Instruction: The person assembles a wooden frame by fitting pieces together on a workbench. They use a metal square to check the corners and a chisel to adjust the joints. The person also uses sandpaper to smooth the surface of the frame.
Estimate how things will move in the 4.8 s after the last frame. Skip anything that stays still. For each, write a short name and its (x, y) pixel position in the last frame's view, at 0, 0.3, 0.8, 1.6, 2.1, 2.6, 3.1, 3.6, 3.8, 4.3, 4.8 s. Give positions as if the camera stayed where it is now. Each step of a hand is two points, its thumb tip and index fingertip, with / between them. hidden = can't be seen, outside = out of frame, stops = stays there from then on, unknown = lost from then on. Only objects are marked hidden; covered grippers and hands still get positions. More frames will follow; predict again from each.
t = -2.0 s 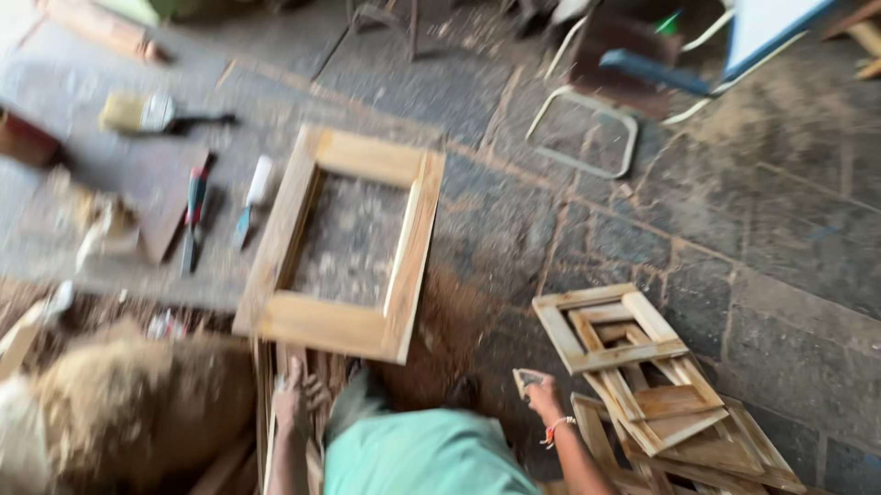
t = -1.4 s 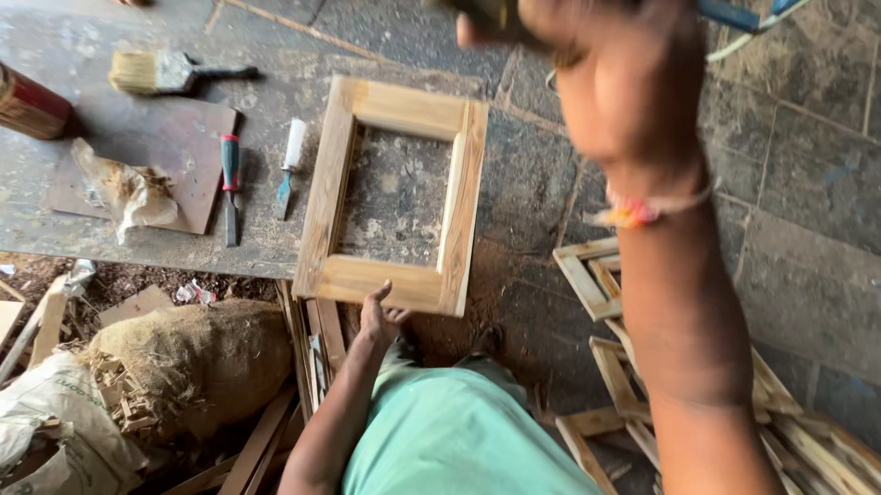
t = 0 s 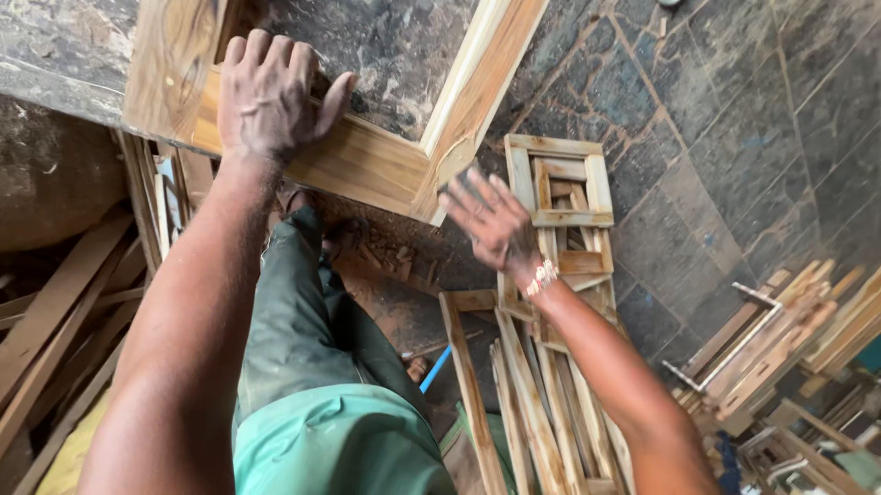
rectangular wooden frame: (344, 62) (341, 57) (337, 51) (330, 48) (328, 62) outside outside (340, 31) (338, 37) (337, 47) (336, 54)
small flat metal scraper: (457, 165) (457, 156) (458, 164) (431, 211) (425, 176) (435, 188) (423, 209) (439, 202) (417, 186) (435, 179) (456, 174)
left hand: (345, 73)/(295, 67) (344, 67)/(287, 64) (338, 62)/(280, 57) (330, 59)/(272, 56) (331, 60)/(271, 55) (322, 64)/(275, 55) (323, 54)/(274, 40) (330, 51)/(275, 37) stops
right hand: (471, 217)/(443, 199) (494, 155)/(461, 139) (469, 206)/(444, 183) (461, 229)/(426, 219) (456, 214)/(420, 205) (448, 217)/(428, 207) (445, 228)/(425, 206) (457, 219)/(419, 209) (441, 216)/(402, 203) (450, 200)/(410, 197) (475, 196)/(439, 187)

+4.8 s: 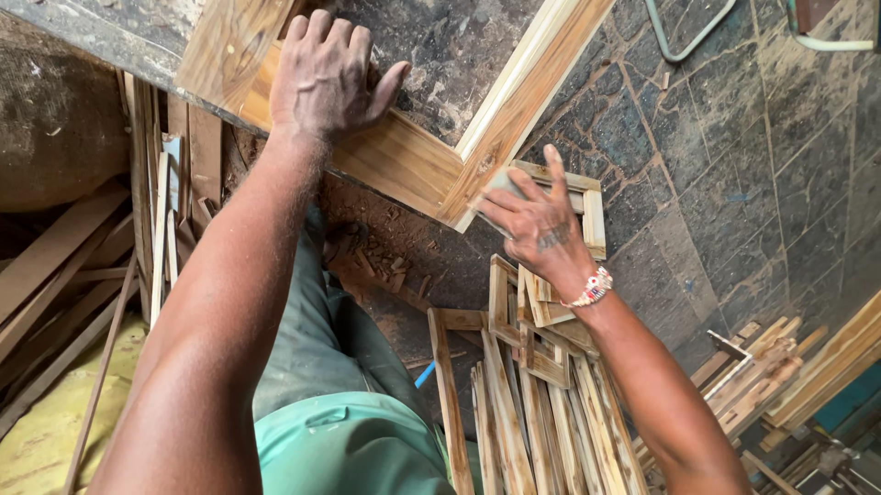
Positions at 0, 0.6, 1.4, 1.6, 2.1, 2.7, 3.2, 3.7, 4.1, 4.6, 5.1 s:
rectangular wooden frame: (392, 66) (401, 47) (405, 39) (402, 45) (400, 50) (399, 50) (400, 48) (398, 52) stops
small flat metal scraper: (498, 190) (531, 108) stops
right hand: (509, 213)/(477, 200) (535, 137)/(569, 100) (499, 173)/(490, 148) (480, 190)/(468, 158) (496, 195)/(470, 164) (498, 201)/(467, 178) (515, 147)/(507, 117) (495, 172)/(478, 152) (497, 191)/(469, 165) (502, 182)/(472, 158) (502, 183)/(475, 169)

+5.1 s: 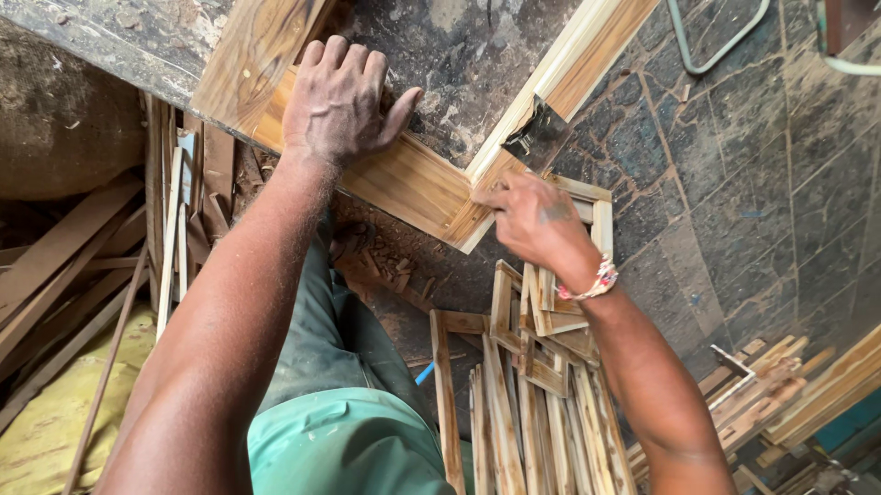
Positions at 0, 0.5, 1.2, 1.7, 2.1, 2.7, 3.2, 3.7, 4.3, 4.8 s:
rectangular wooden frame: (416, 76) (421, 73) (442, 37) (454, 17) (455, 16) (455, 25) (461, 21) (467, 8) stops
left hand: (416, 88)/(364, 72) (416, 97)/(365, 83) (401, 96)/(366, 93) stops
right hand: (509, 205)/(483, 189) (502, 193)/(474, 173) (487, 213)/(478, 174) (471, 211)/(464, 178) (519, 183)/(509, 143) (489, 202)/(475, 166) (487, 205)/(467, 178) (465, 218)/(464, 178) (463, 230)/(466, 177) (459, 217)/(461, 174)

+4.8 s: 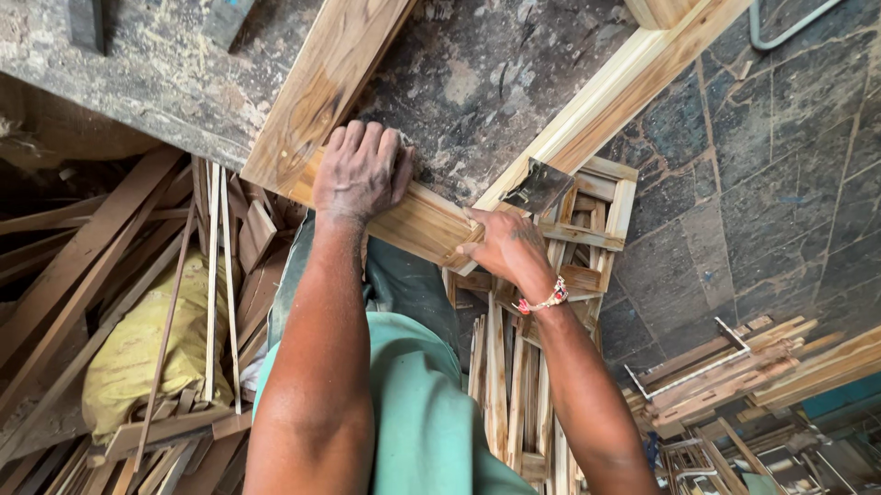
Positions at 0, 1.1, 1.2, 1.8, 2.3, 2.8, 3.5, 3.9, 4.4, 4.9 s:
rectangular wooden frame: (482, 89) (484, 88) (484, 87) (464, 114) (463, 94) stops
left hand: (410, 151)/(387, 147) (410, 150)/(387, 149) (409, 149)/(385, 147) (411, 150)/(388, 142) (57, 29)/outside (98, 101)/(13, 33) (25, 84)/(87, 121) (39, 85)/(96, 125) (37, 82)/(98, 122) (20, 80)/(85, 128)
right hand: (459, 249)/(466, 207) (457, 274)/(475, 215) (454, 275)/(476, 224) (505, 214)/(527, 182) (504, 207)/(506, 175) (452, 225)/(454, 197) (334, 210)/(334, 162) (335, 199)/(347, 155) (342, 200)/(352, 156) (333, 190)/(340, 154)

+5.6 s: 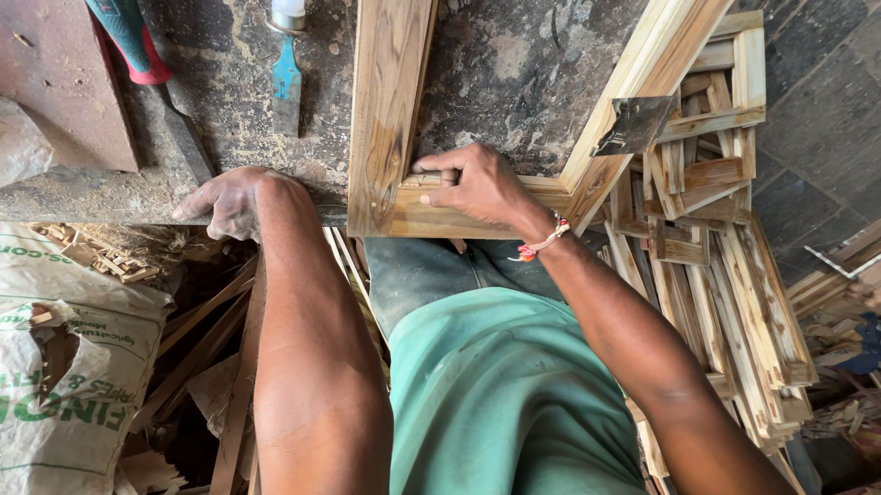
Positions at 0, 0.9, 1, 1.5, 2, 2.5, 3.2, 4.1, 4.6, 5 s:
left hand: (170, 207)/(226, 212) (180, 208)/(233, 216) (184, 207)/(234, 219) (188, 204)/(236, 217) (189, 206)/(229, 226) (189, 204)/(230, 225) (193, 198)/(230, 214) (264, 224)/(259, 215) outside unknown
right hand: (429, 202)/(421, 165) (419, 222)/(423, 165) (407, 227)/(419, 170) (404, 235)/(410, 179) (422, 226)/(419, 180) (407, 232)/(410, 177) (511, 174)/(517, 122) (830, 82)/(840, 58) outside unknown

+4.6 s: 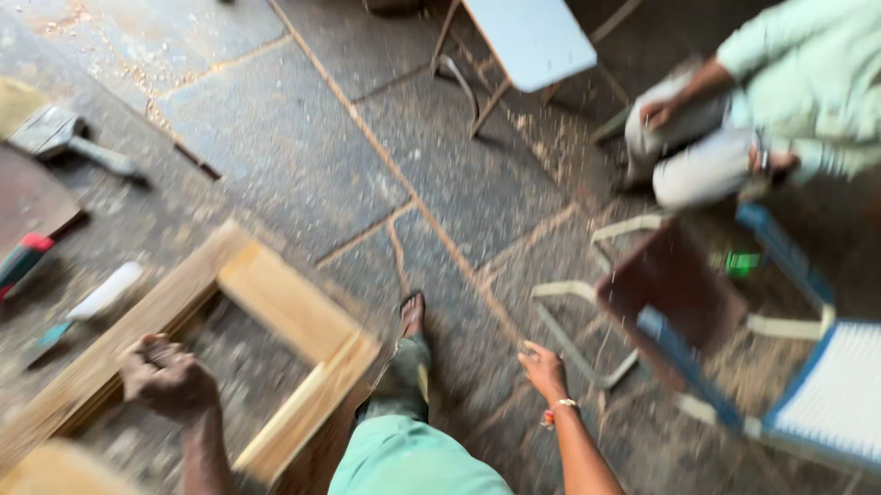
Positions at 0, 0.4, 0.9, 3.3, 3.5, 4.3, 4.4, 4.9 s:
left hand: (149, 341)/(159, 339) (261, 94)/(264, 107) outside outside outside unknown
right hand: (518, 355)/(525, 342) (531, 209)/(534, 199) (490, 56)/(493, 59) unknown

